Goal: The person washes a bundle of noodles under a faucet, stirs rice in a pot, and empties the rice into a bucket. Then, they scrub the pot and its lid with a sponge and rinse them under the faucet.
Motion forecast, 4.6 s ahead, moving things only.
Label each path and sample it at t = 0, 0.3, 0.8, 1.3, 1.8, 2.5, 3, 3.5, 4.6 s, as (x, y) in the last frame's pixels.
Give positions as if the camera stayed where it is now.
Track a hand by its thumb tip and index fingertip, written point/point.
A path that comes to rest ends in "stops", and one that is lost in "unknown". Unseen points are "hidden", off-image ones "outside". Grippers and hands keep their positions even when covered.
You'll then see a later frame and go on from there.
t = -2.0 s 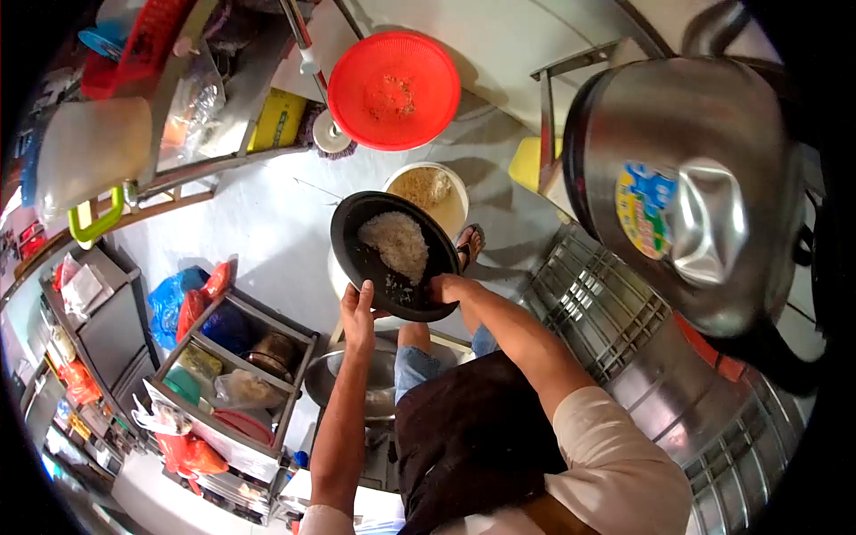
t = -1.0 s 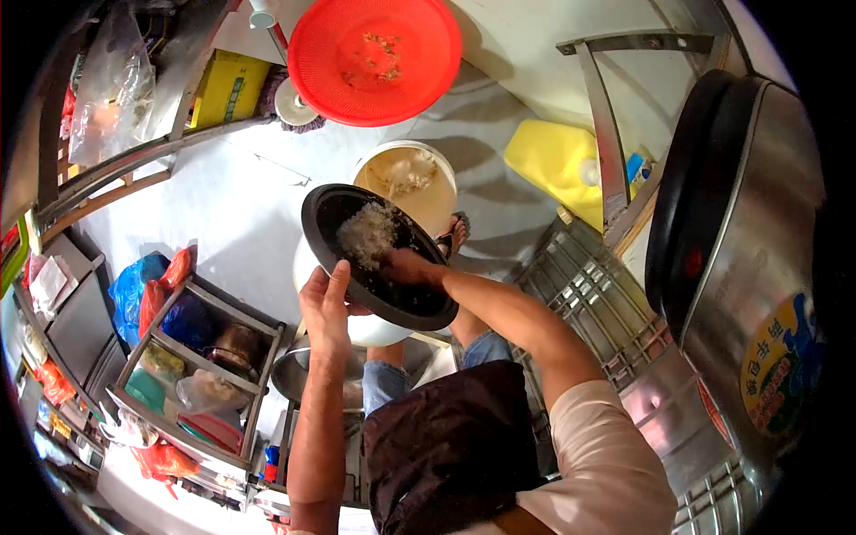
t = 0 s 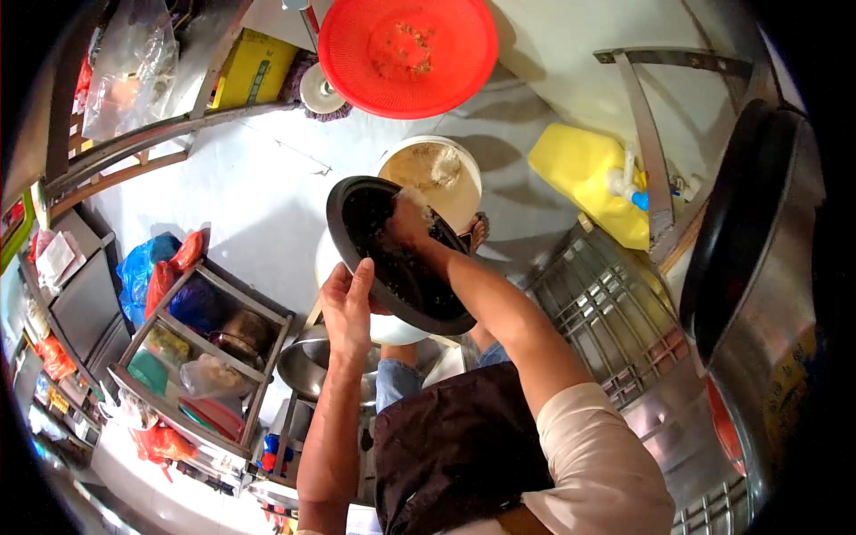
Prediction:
black rice cooker inner pot: (393, 259) (390, 260) (383, 265) (384, 266) (388, 269) (383, 269) (386, 262) (386, 260) (364, 267)
left hand: (368, 263)/(376, 269) (358, 266)/(367, 271) (350, 270)/(360, 276) (344, 268)/(357, 280) (350, 272)/(359, 273) (351, 274)/(360, 279) (354, 264)/(364, 271) (363, 262)/(370, 275) (312, 304)/(318, 296)
right hand: (390, 218)/(392, 204) (396, 275)/(383, 258) (416, 251)/(407, 238) (413, 219)/(402, 208) (407, 226)/(397, 202) (388, 238)/(378, 224) (423, 192)/(420, 184) (421, 210)/(413, 193) (437, 197)/(432, 176)

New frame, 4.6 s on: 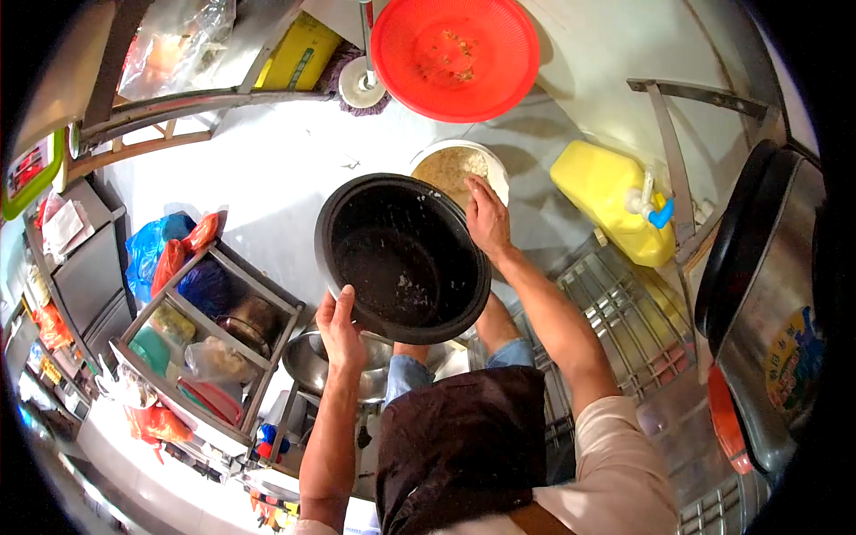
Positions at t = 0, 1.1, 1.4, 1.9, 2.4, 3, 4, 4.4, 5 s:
black rice cooker inner pot: (403, 258) (406, 263) (405, 261) (410, 257) (416, 252) (433, 240) (430, 255) (429, 256) (427, 265)
left hand: (348, 290)/(354, 283) (372, 286)/(379, 292) (371, 284)/(377, 290) (387, 279)/(391, 279) (394, 272)/(396, 286) (401, 271)/(403, 285) (416, 270)/(416, 282) (414, 278)/(416, 292) (432, 288)/(429, 298)
right hand: (472, 199)/(469, 179) (417, 260)/(414, 254) (402, 247)/(397, 251) (414, 240)/(402, 224) (408, 226)/(409, 208) (456, 199)/(455, 185) (460, 208)/(454, 197) (453, 205)/(443, 193) (462, 222)/(452, 221)

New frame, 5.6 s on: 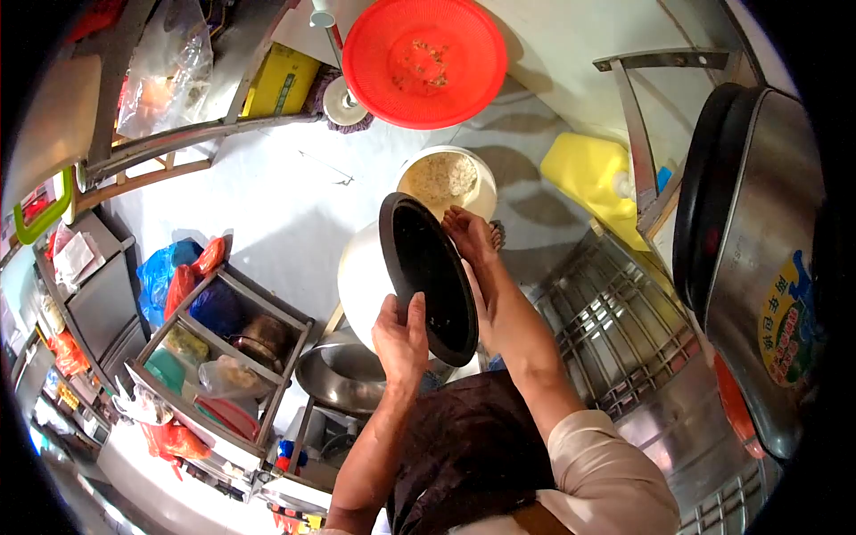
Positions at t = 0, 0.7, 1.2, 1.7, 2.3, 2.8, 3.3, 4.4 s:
black rice cooker inner pot: (409, 281) (397, 280) (339, 302) (229, 382) (162, 406) (138, 412) (68, 419) (76, 416)
left hand: (421, 296)/(414, 318) (363, 316)/(366, 317) (293, 346)/(295, 337) (206, 422)/(205, 411) (162, 457)/(161, 442) (149, 459)/(146, 446) (100, 470)/(97, 461) (90, 451)/(90, 445)
right hand: (459, 212)/(451, 203) (419, 206)/(429, 186) (469, 195)/(463, 191) (487, 258)/(474, 239) (539, 340)/(518, 308) (375, 382)/(349, 330) unknown

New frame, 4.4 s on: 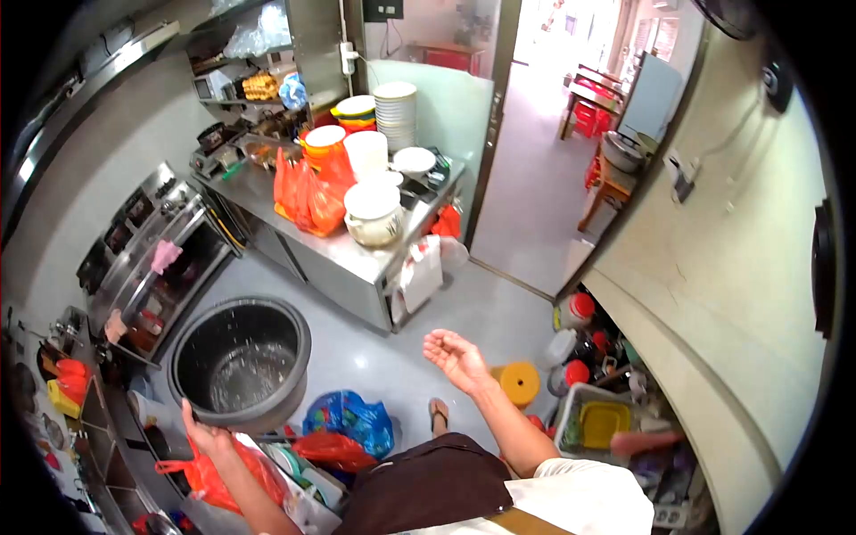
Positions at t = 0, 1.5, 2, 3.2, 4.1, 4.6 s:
black rice cooker inner pot: (241, 364) (102, 355) (75, 396) (85, 446) (71, 432) (84, 429)
left hand: (181, 398)/(192, 391) (97, 378)/(100, 378) (72, 412)/(75, 414) (74, 443)/(77, 446) (67, 435)/(68, 434) (69, 429)/(68, 427)
right hand: (451, 342)/(439, 337) (116, 259)/(114, 264) (73, 323)/(73, 325) (114, 434)/(115, 434) (100, 444)/(101, 447) (94, 438)/(96, 440)

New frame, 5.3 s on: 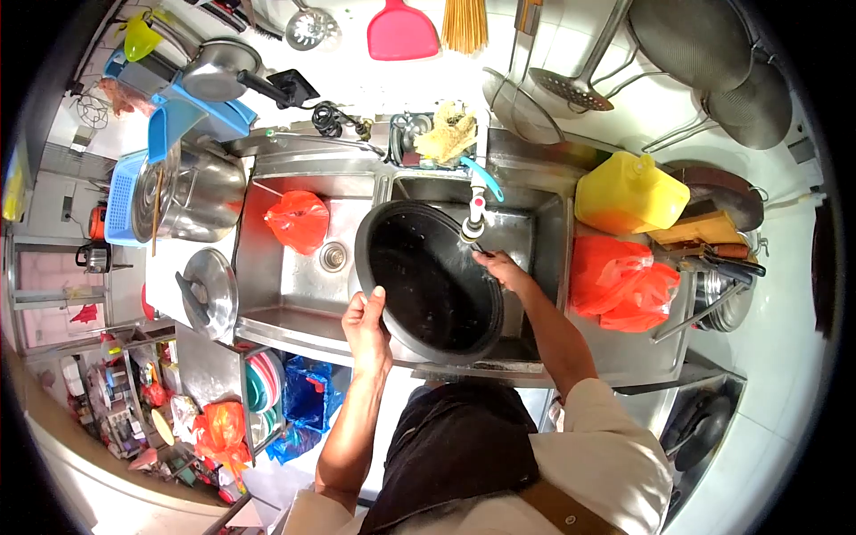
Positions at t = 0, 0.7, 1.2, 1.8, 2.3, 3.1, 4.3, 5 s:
black rice cooker inner pot: (428, 281) (484, 282) (464, 257) (437, 275) (419, 266) (416, 282) (390, 300) (424, 281)
left hand: (379, 289)/(375, 306) (420, 299)/(422, 301) (406, 279)/(395, 281) (392, 268)/(388, 275) (430, 311)/(425, 312) (386, 296)/(385, 292) (412, 317)/(395, 336) (496, 282)/(480, 280)
right hand: (474, 254)/(477, 257) (538, 257)/(550, 237) (531, 249)/(541, 228) (476, 236)/(473, 229) (458, 268)/(464, 257) (456, 241)/(454, 231) (500, 243)/(497, 240) (449, 290)/(435, 288)

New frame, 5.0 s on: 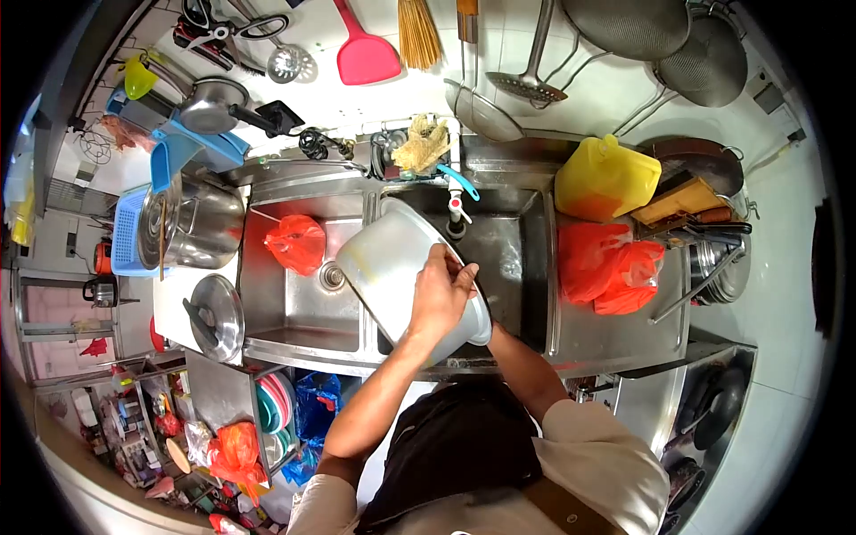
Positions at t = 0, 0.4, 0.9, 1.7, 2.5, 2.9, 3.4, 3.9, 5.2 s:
black rice cooker inner pot: (412, 281) (426, 276) (410, 283) (395, 292) (397, 300) (381, 328) (365, 348) (360, 350) (336, 369)
yellow dishcloth: (420, 146) (420, 146) (420, 146) (420, 146) (420, 146) (415, 148) (410, 139) (409, 143) (323, 229)
left hand: (473, 270)/(458, 270) (403, 278)/(388, 290) (389, 296)/(375, 307) (380, 310)/(367, 322) (369, 323)/(357, 329) (337, 358)/(326, 353) (304, 387)/(306, 373) (299, 382)/(303, 385) (297, 383)/(310, 389)
right hand: (440, 291)/(427, 291) (481, 277)/(487, 274) (491, 226)/(485, 222) (465, 228)/(473, 230) (439, 232)/(453, 235) (427, 157)/(424, 148) (415, 131)/(414, 122) (426, 158)/(432, 155) (349, 328)/(353, 330)

